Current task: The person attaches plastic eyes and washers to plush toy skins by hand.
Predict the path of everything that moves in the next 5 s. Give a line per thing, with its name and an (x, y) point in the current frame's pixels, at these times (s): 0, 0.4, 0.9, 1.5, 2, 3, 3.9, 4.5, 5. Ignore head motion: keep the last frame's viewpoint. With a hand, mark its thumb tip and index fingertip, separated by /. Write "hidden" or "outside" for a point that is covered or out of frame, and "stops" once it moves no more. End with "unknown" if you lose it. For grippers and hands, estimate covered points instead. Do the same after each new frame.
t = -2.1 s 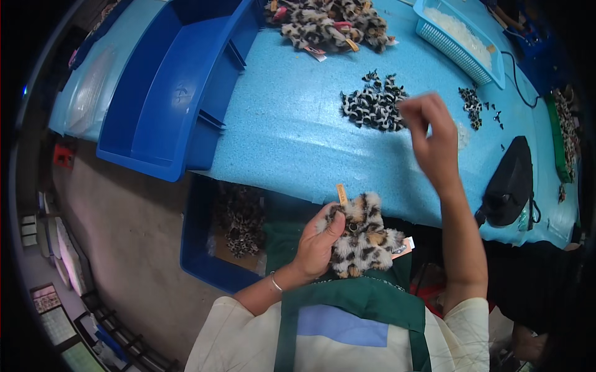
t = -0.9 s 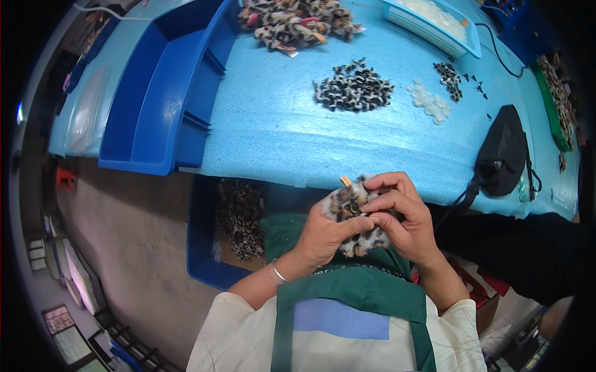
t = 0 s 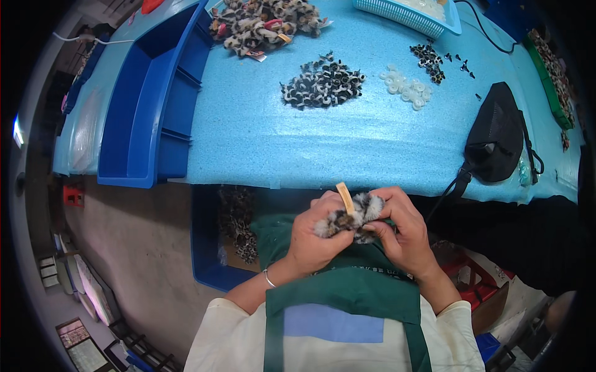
leopard-print plush toy skin: (352, 216) (366, 238) (359, 223) (353, 221) (354, 232) (358, 228) (359, 223) (361, 222) (364, 227)
translucent plastic washer: hidden hidden hidden (389, 75) (360, 209) (365, 212) hidden hidden hidden
left hand: (351, 227)/(353, 208) (365, 244)/(371, 226) (356, 231)/(362, 211) (347, 232)/(355, 215) (354, 242)/(362, 230) (354, 231)/(366, 220) (351, 222)/(354, 207) (358, 219)/(355, 206) (357, 223)/(358, 207)
right hand: (368, 224)/(373, 215) (373, 233)/(379, 222) (401, 166)/(399, 156) (392, 77)/(392, 69) (366, 207)/(363, 202) (374, 211)/(368, 207) (368, 218)/(368, 204) (380, 209)/(381, 206) (383, 209)/(380, 212)

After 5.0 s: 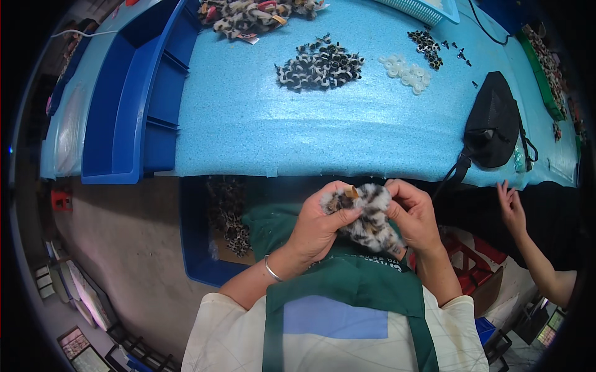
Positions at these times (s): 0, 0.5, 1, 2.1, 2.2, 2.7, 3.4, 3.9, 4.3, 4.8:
leopard-print plush toy skin: (366, 216) (380, 226) (375, 225) (335, 214) (334, 214) (331, 207) (392, 207) (391, 191) (392, 202) (389, 211)
black plastic toy eye: hidden hidden hidden hidden (333, 47) (352, 132) (418, 185) (416, 180) (410, 176) (403, 172)
left hand: (358, 211)/(358, 195) (367, 218)/(376, 197) (368, 225)/(370, 207) (317, 191)/(335, 185) (314, 189)/(334, 184) (312, 180)/(331, 176) (379, 167)/(391, 172) (385, 172)/(394, 170) (395, 205)/(394, 186) (387, 195)/(396, 190)
right hand: (384, 196)/(381, 199) (386, 200)/(391, 203) (384, 203)/(391, 204) (329, 42)/(350, 38) (334, 43)/(350, 38) (361, 137)/(365, 127) (420, 188)/(425, 177) (424, 181)/(427, 174) (404, 182)/(409, 172) (408, 174)/(407, 165)

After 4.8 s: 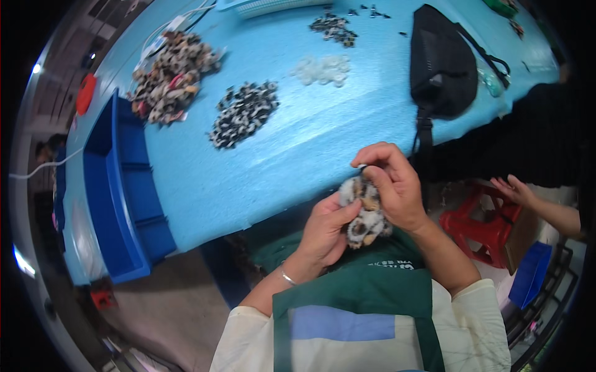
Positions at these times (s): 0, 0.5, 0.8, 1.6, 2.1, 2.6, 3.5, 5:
leopard-print plush toy skin: (365, 212) (370, 202) (376, 211) (382, 226) (360, 195) (359, 193) hidden (382, 228)
black plastic toy eye: (361, 168) (378, 203) hidden hidden hidden hidden hidden hidden
left hand: (356, 198)/(367, 186) (357, 187)/(369, 175) (366, 211)/(369, 192) (373, 218)/(368, 212) (341, 209)/(356, 194) (337, 205)/(350, 190) (324, 210)/(320, 206) (349, 208)/(368, 192)
right hand: (368, 167)/(361, 160) (380, 204)/(380, 194) (384, 204)/(384, 187) (394, 216)/(390, 206) (364, 59)/(355, 49) (360, 120)/(356, 112) (338, 219)/(330, 197) (370, 187)/(371, 189)

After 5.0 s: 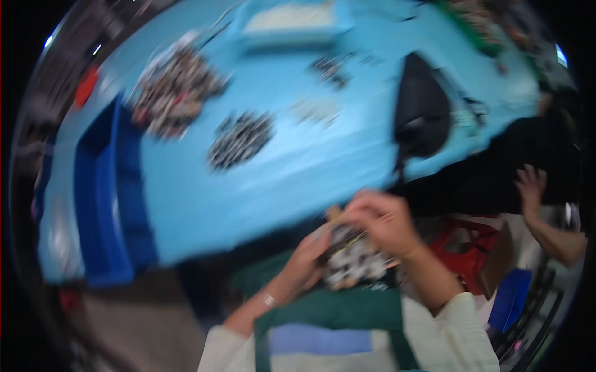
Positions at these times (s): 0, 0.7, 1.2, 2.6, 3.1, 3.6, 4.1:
leopard-print plush toy skin: (354, 256) (328, 224) (310, 220) (309, 267) (222, 291) hidden hidden
leopard-print plush toy skin with pink patch: hidden hidden hidden hidden hidden (216, 31) (335, 233)
left hand: (323, 236)/(342, 224) (319, 223)/(325, 199) (293, 237)/(312, 210) (286, 263)/(297, 261) (229, 296)/(227, 293) (256, 280)/(250, 271) (305, 236)/(303, 212)
right hand: (343, 218)/(345, 220) (345, 239)/(347, 229) (325, 246)/(327, 237) (324, 245)/(321, 238) (223, 55)/(228, 38) (219, 36)/(218, 28) (338, 234)/(326, 212)

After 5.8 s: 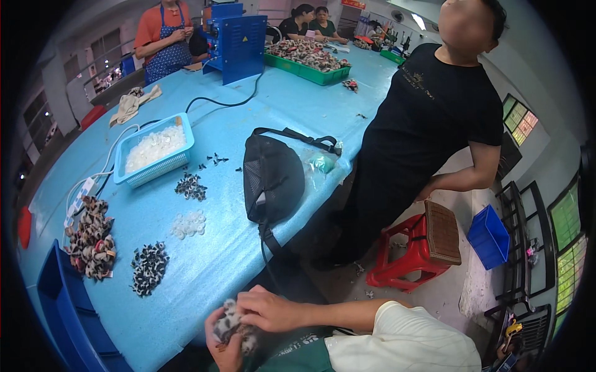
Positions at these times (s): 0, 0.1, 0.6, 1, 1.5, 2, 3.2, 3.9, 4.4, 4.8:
leopard-print plush toy skin with pink patch: (235, 325) (226, 325) (268, 332) (249, 328) (236, 330) (227, 333) (245, 311) (275, 320) (251, 312) (241, 301)
black plastic toy eye: hidden hidden hidden hidden (178, 256) hidden (248, 307) hidden hidden hidden
left hand: (238, 327)/(223, 312) (235, 327)/(213, 305) (266, 333)/(249, 329) (247, 332)/(237, 313) (222, 329)/(219, 315) (209, 329)/(205, 314) (235, 306)/(235, 297) (265, 330)/(256, 319) (255, 314)/(242, 308) (239, 313)/(235, 295)
right hand: (241, 322)/(243, 316) (245, 338)/(235, 327) (266, 318)/(260, 315) (235, 309)/(230, 304) (182, 256)/(179, 250) (191, 271)/(185, 265) (251, 307)/(246, 300) (272, 315)/(264, 307) (260, 312)/(250, 304) (217, 209)/(210, 205)

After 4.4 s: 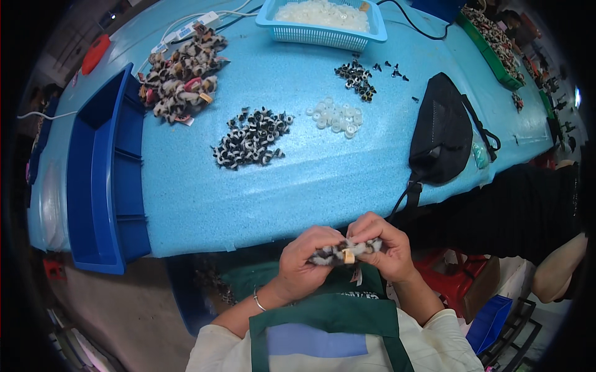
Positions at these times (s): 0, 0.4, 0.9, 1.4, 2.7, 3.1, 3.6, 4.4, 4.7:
leopard-print plush toy skin with pink patch: (346, 252) (336, 230) (336, 232) (333, 251) (317, 247) (336, 244) (337, 250) (330, 254) (333, 258)
translucent plastic washer: hidden hidden (353, 166) (338, 235) hidden hidden hidden hidden hidden
left hand: (344, 254)/(340, 243) (322, 238)/(338, 223) (317, 244)/(341, 231) (333, 254)/(344, 248) (309, 243)/(310, 243) (320, 241)/(314, 216) (324, 245)/(327, 230) (323, 234)/(327, 228) (338, 252)/(336, 239)
right hand: (354, 258)/(353, 244) (371, 121)/(367, 112) (359, 168)/(358, 158) (348, 247)/(343, 232) (328, 244)/(329, 233) (360, 226)/(349, 223) (355, 224)/(353, 228) (340, 252)/(349, 245) (353, 239)/(358, 236)

